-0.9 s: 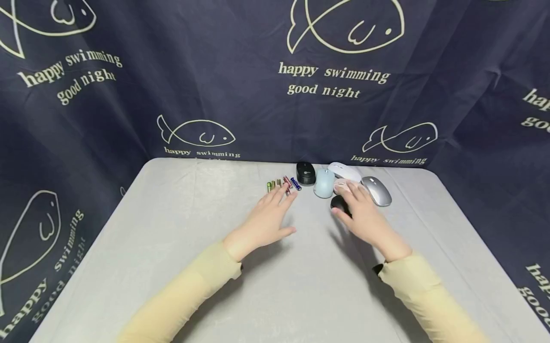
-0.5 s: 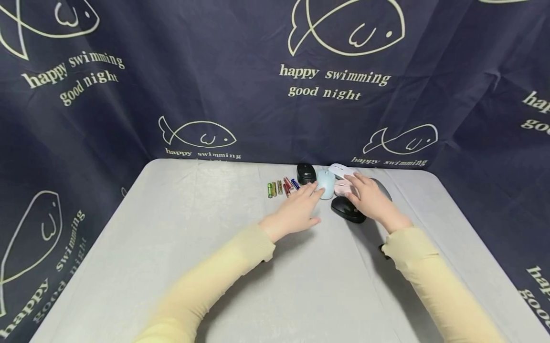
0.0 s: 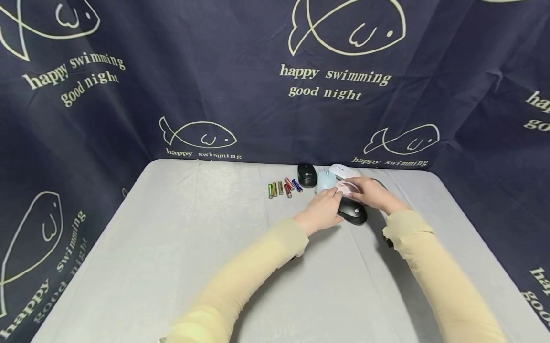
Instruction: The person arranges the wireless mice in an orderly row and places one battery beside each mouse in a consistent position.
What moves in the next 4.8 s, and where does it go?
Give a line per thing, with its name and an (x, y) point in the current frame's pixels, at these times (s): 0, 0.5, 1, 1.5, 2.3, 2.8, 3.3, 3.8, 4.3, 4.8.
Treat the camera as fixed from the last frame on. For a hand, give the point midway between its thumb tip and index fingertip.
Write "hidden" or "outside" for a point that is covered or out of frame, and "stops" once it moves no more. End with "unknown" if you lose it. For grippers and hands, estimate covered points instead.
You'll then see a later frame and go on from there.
black wireless mouse: (352, 211) (356, 211) (358, 211) (353, 217) (349, 218) (333, 214) (308, 208) (285, 204) (254, 205) (238, 210)
left hand: (348, 206) (359, 210) (361, 210) (356, 218) (351, 220) (337, 216) (315, 207) (292, 203) (262, 204) (245, 208)

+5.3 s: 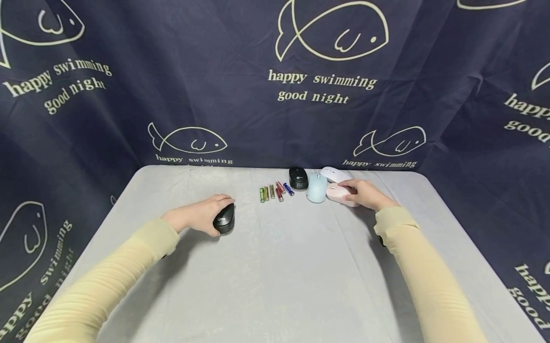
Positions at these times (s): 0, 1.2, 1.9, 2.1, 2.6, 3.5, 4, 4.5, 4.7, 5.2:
left hand: (230, 218) (229, 218) (229, 218) (230, 216) (240, 198) (271, 172) (284, 173) (297, 176) (303, 178) (307, 178)

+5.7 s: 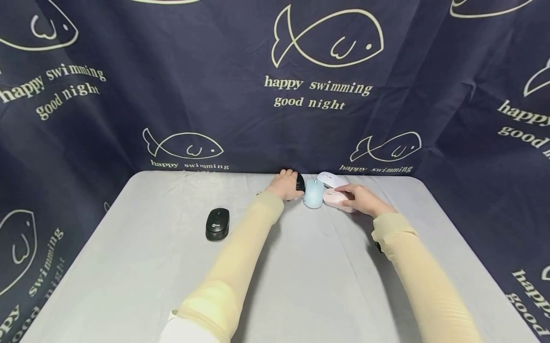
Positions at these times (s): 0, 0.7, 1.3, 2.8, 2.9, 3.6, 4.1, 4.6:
glossy black wireless mouse: (299, 184) (299, 186) (298, 188) (295, 187) (295, 186) (292, 179) (287, 179) (276, 188)
left hand: (305, 183) (306, 185) (304, 187) (302, 186) (302, 185) (300, 181) (295, 180) (284, 189)

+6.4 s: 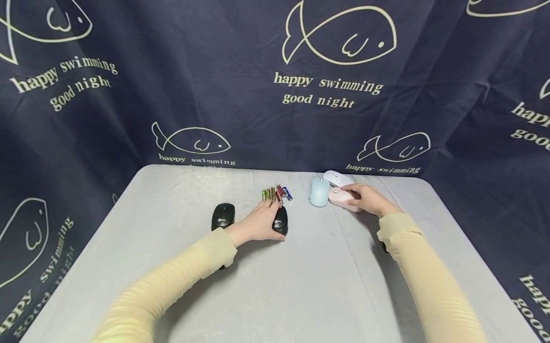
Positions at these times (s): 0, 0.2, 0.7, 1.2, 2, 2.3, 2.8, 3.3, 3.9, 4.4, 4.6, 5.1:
black wireless mouse: (223, 216) (223, 216) (223, 216) (223, 216) (225, 220) (227, 220) (235, 219) (235, 220) (233, 221) stops
left hand: (289, 222) (289, 221) (287, 221) (265, 217) (238, 222) (237, 221) (246, 221) (247, 221) (243, 220) stops

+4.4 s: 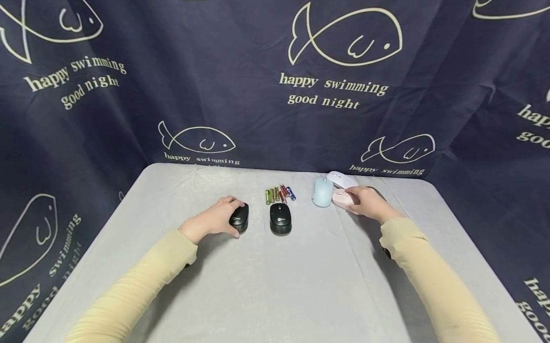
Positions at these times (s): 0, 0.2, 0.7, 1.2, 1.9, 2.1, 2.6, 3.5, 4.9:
pink wireless mouse: (345, 199) (345, 202) (342, 204) (336, 207) (320, 217) stops
right hand: (354, 199) (354, 201) (349, 201) (341, 201) (326, 212) (323, 213) (321, 212) (319, 212) (330, 191)

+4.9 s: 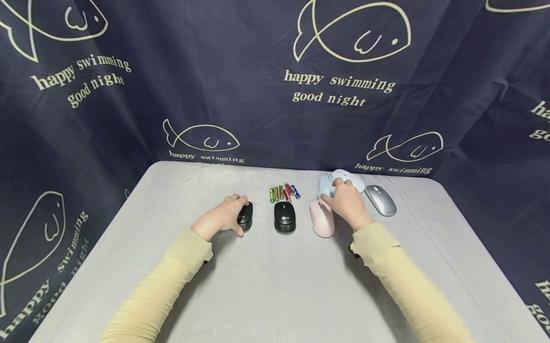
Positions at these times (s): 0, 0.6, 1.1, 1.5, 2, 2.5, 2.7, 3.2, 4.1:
right hand: (335, 190) (342, 180) (333, 179) (331, 180) (331, 181) (333, 180) (335, 178) (334, 172) (324, 176)

